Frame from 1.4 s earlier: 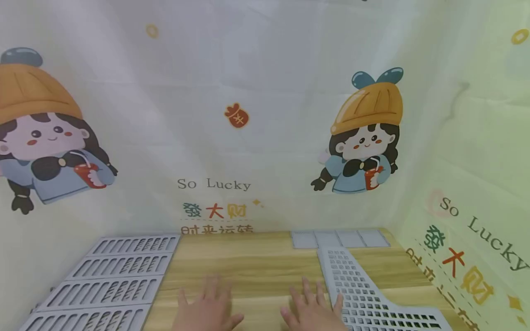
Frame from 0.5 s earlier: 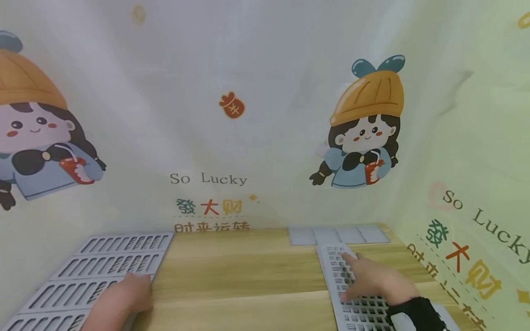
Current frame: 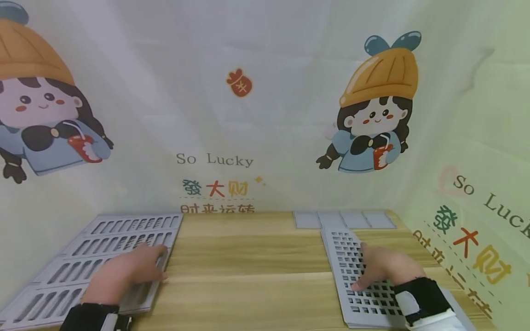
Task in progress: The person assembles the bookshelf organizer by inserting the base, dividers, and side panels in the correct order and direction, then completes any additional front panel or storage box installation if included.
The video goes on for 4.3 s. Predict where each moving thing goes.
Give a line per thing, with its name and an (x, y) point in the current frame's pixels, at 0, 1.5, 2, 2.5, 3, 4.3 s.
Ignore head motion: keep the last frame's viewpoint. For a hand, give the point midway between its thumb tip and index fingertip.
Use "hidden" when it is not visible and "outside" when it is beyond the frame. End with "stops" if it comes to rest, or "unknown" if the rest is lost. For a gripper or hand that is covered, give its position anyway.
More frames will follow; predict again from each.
gray slotted base panel: (108, 257) (232, 261) (231, 260) (230, 260) (230, 260) (232, 281)
gray L-shaped lattice divider: (368, 283) (321, 265) (322, 272) (316, 273) (318, 274) (333, 228)
left hand: (173, 256) (239, 287) (200, 278) (199, 279) (199, 278) (206, 278)
right hand: (345, 257) (312, 233) (311, 243) (302, 245) (306, 255) (321, 219)

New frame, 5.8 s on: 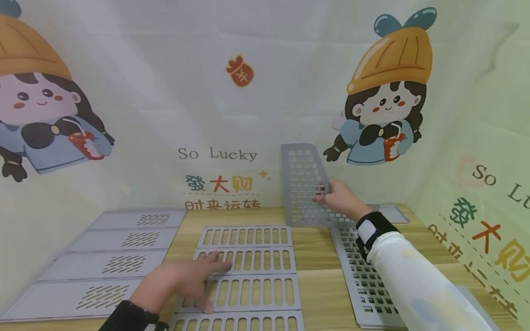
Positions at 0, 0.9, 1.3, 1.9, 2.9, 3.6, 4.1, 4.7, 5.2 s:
gray L-shaped lattice divider: (312, 195) (295, 194) (300, 193) (276, 193) (236, 193) (219, 194) (229, 193) stops
gray L-shaped lattice divider: (369, 280) (369, 280) (369, 280) (369, 280) (369, 280) (369, 280) (369, 280) (374, 277) (383, 258)
left hand: (220, 276) (223, 278) (219, 274) (215, 268) (215, 269) (210, 269) (211, 267) (225, 281) (262, 310)
right hand: (306, 189) (291, 186) (326, 201) (314, 204) (276, 204) (261, 207) (281, 225) (357, 256) (364, 231)

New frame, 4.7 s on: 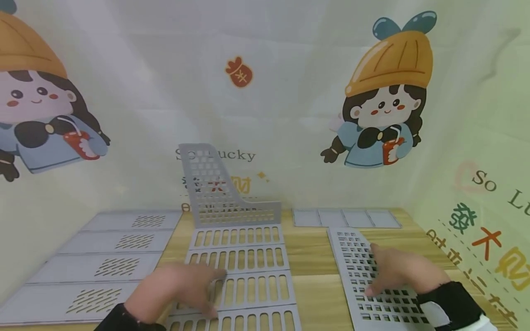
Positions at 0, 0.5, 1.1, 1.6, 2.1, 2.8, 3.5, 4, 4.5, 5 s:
gray slotted base panel: (237, 274) (236, 273) (242, 273) (241, 273) (239, 272) (241, 273) (240, 272) (240, 272) (243, 277) (249, 273)
gray L-shaped lattice divider: (371, 284) (381, 265) (336, 214) (317, 214) (318, 214) (320, 213) (319, 213) (315, 212) (248, 218) (251, 212)
left hand: (220, 285) (257, 316) (261, 319) (260, 319) (258, 317) (259, 319) (192, 257) (195, 268) (197, 271) (203, 273)
right hand: (355, 260) (362, 235) (331, 198) (312, 199) (313, 198) (319, 202) (355, 221) (349, 223) (299, 228) (302, 218)

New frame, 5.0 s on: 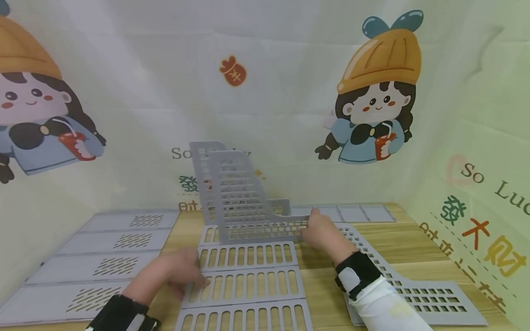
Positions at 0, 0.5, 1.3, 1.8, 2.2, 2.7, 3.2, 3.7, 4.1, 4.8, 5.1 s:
gray L-shaped lattice divider: (247, 209) (227, 210) (221, 204) stops
gray L-shaped lattice divider: (377, 273) (377, 273) (377, 273) (368, 278) (369, 276) (369, 255) (363, 237) (349, 223) (332, 217) (317, 220) (316, 218)
left hand: (201, 270) (202, 270) (206, 258) (203, 254) (203, 253) (203, 267) stops
right hand: (298, 215) (287, 221) (321, 228) (351, 254) (355, 253) (351, 228) (346, 208) (340, 198) (329, 195) (317, 198) (317, 197)

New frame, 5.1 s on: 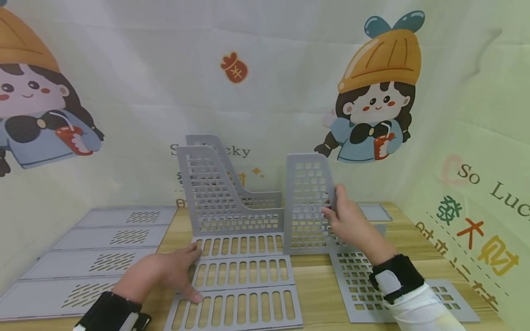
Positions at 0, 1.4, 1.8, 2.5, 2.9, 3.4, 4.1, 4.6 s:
gray L-shaped lattice divider: (319, 216) (317, 217) (312, 216) (310, 217) (274, 219) (258, 220) (238, 221) (218, 221)
left hand: (201, 264) (201, 265) (201, 266) (200, 266) (201, 266) (194, 265) (186, 253) (187, 255)
right hand: (315, 196) (315, 199) (316, 212) (350, 228) (323, 232) (309, 235) (294, 235) (275, 235)

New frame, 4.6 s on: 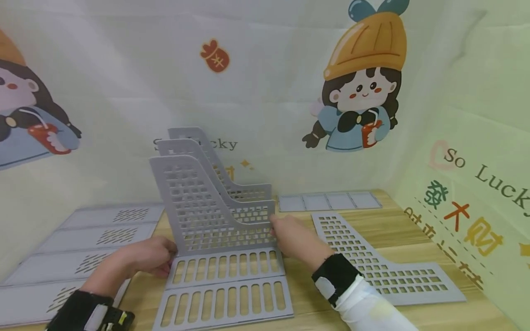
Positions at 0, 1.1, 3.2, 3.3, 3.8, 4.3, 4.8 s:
gray L-shaped lattice divider: (360, 261) (360, 261) (347, 255) (344, 247) (317, 218) (301, 217) (302, 219)
left hand: (177, 251) (181, 244) (174, 263) (174, 269) (187, 284) unknown
right hand: (265, 227) (259, 229) (342, 243) (338, 234) (319, 209) (309, 215) (308, 228)

